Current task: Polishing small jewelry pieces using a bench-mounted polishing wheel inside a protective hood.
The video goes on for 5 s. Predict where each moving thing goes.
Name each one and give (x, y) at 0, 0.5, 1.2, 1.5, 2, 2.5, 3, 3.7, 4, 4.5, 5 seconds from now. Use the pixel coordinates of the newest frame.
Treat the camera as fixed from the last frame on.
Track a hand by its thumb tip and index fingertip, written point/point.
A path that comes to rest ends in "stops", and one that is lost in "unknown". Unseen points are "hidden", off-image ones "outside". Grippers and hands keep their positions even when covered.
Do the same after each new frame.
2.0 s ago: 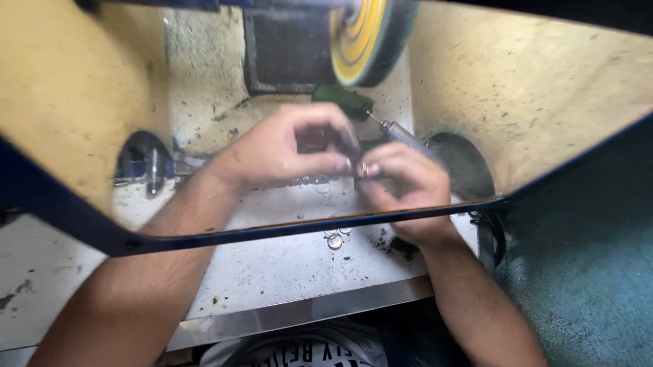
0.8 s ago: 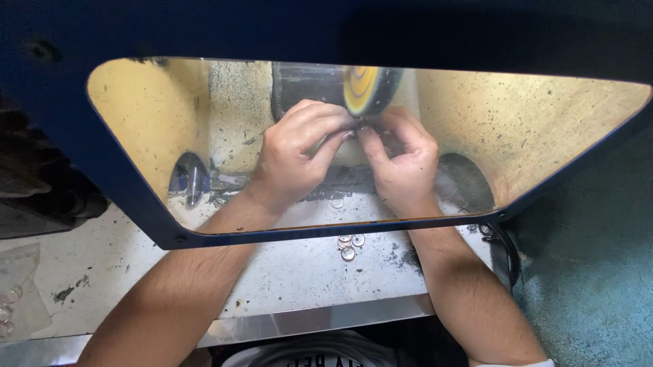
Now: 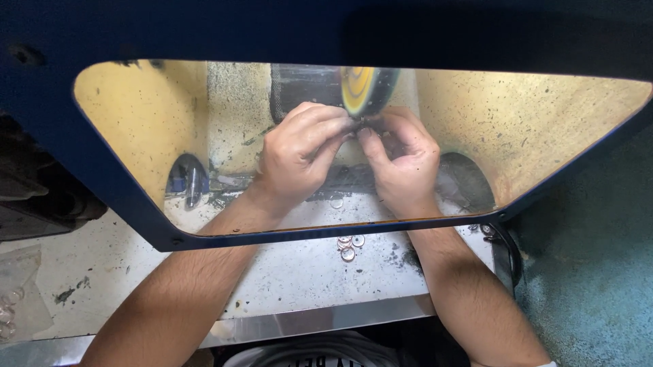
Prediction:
small silver ring: (360, 122) (360, 124) (361, 123) (349, 170) (340, 200) stops
small silver ring: (358, 241) (358, 241) (358, 241) (358, 241) (355, 241) (352, 190) (349, 135) (343, 111) (344, 114) (342, 115) (354, 131)
left hand: (351, 127)/(360, 124) (349, 126)/(361, 123) (350, 127)/(359, 125) (331, 119)/(338, 116) (329, 117)/(334, 111) (333, 121)/(336, 115) (345, 141)/(348, 129) (341, 115)/(351, 117) (344, 111)/(357, 116) (342, 113)/(356, 119) (354, 137)/(351, 134)
right hand: (364, 127)/(366, 119) (360, 130)/(365, 120) (360, 128)/(366, 121) (351, 178)/(351, 168) (370, 237)/(361, 226) (356, 204)/(363, 201) (350, 139)/(361, 126) (345, 121)/(348, 117) (350, 117)/(351, 113) (348, 117)/(347, 114) (358, 134)/(360, 127)

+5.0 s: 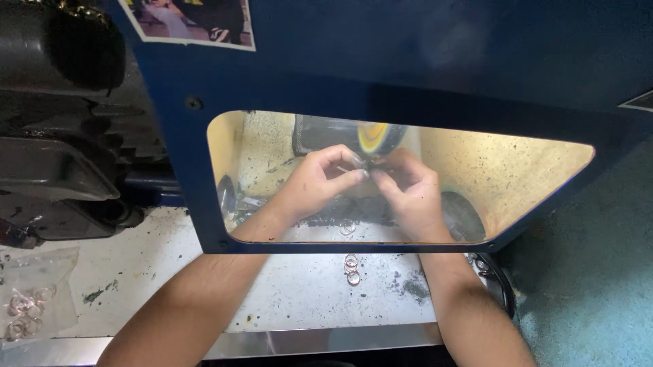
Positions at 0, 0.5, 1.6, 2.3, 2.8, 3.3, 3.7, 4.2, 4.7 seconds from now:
small silver ring: (367, 166) (369, 158) (367, 170) (367, 160) (362, 153) (371, 168) (369, 160) (366, 159) (369, 165)
left hand: (367, 170)/(364, 168) (365, 160)/(370, 160) (363, 171)/(365, 165) (366, 162)/(366, 163) (366, 161)/(366, 163) (362, 171)/(362, 168) (365, 158)/(372, 157) (364, 158)/(367, 157) (363, 165)/(361, 163)
right hand: (370, 169)/(372, 163) (370, 162)/(368, 155) (369, 174)/(373, 164) (373, 158)/(365, 161) (369, 151)/(363, 159) (375, 167)/(375, 162) (372, 154)/(366, 161) (370, 155)/(366, 161) (367, 164)/(366, 170)

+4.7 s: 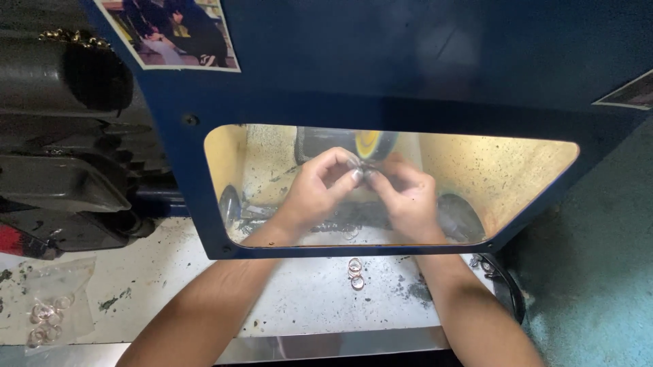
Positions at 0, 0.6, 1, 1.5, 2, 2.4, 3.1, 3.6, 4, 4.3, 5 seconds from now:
small silver ring: (364, 169) (363, 159) (358, 155) (367, 175) (368, 168) (359, 158) (368, 176) (360, 157) (358, 157) (365, 171) (361, 158)
right hand: (365, 168)/(365, 174) (368, 161)/(365, 159) (366, 160)/(364, 164) (370, 175)/(372, 175) (366, 170)/(364, 164) (365, 163)/(362, 164) (370, 175)/(373, 171) (371, 160)/(362, 170) (365, 158)/(358, 168) (368, 170)/(369, 168) (367, 162)/(361, 164)

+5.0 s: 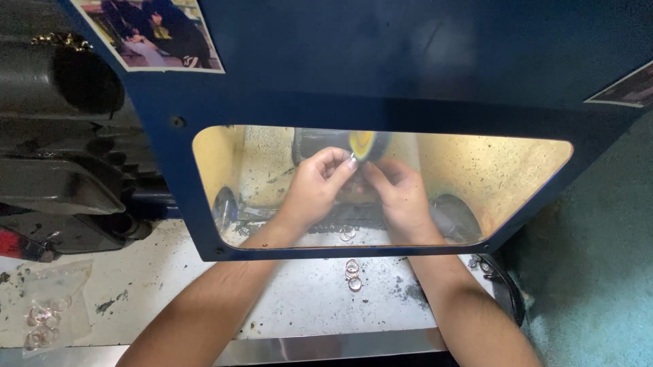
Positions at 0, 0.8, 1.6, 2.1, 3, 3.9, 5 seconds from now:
small silver ring: (356, 159) (359, 174) (357, 162) (357, 168) (355, 163) (360, 170) (367, 189)
left hand: (357, 162)/(359, 162) (358, 181)/(354, 166) (356, 164)/(359, 162) (353, 173)/(354, 168) (355, 164)/(336, 156) (357, 173)/(359, 172) (363, 197)/(361, 195)
right hand: (361, 162)/(356, 165) (361, 173)/(364, 170) (363, 161)/(358, 166) (359, 172)/(361, 169) (357, 161)/(355, 163) (361, 170)/(362, 165) (368, 194)/(369, 188)

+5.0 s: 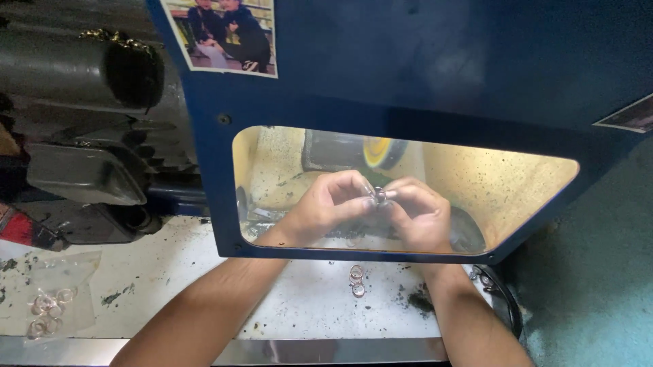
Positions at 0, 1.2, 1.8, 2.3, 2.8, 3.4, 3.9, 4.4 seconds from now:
small silver ring: (380, 197) (372, 194) (368, 192) (367, 193) (361, 195) (363, 196) (369, 189) (375, 179)
left hand: (376, 204)/(374, 202) (374, 200)/(374, 202) (367, 193)/(371, 199) (363, 190)/(369, 201) (358, 188)/(365, 203) (360, 186)/(367, 202) (369, 189)/(372, 185) (373, 183)/(371, 174)
right hand: (380, 202)/(380, 197) (386, 189)/(373, 188) (374, 194)/(375, 188) (375, 196)/(369, 199) (370, 204)/(367, 201) (370, 204)/(365, 205) (368, 192)/(378, 192) (377, 178)/(367, 183)

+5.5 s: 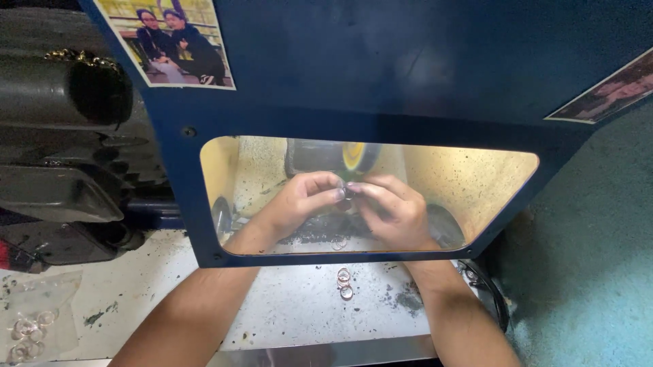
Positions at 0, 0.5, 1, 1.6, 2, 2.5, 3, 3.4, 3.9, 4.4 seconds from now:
small silver ring: (346, 192) (354, 182) (347, 171) (351, 176) (355, 186) (357, 178) (346, 170) (349, 174) (355, 191) (354, 179)
left hand: (348, 193)/(354, 196) (349, 185)/(348, 181) (344, 172)/(352, 175) (348, 176)/(355, 177) (352, 185)/(355, 184) (351, 181)/(355, 183) (344, 170)/(349, 174) (348, 176)/(352, 177) (353, 191)/(348, 183) (353, 183)/(356, 182)
right hand: (354, 193)/(350, 186) (354, 182)/(352, 176) (349, 174)/(347, 176) (356, 176)/(355, 175) (356, 192)/(360, 184) (351, 182)/(347, 179) (352, 173)/(350, 176) (348, 176)/(350, 176) (357, 193)/(360, 186) (356, 179)/(350, 184)

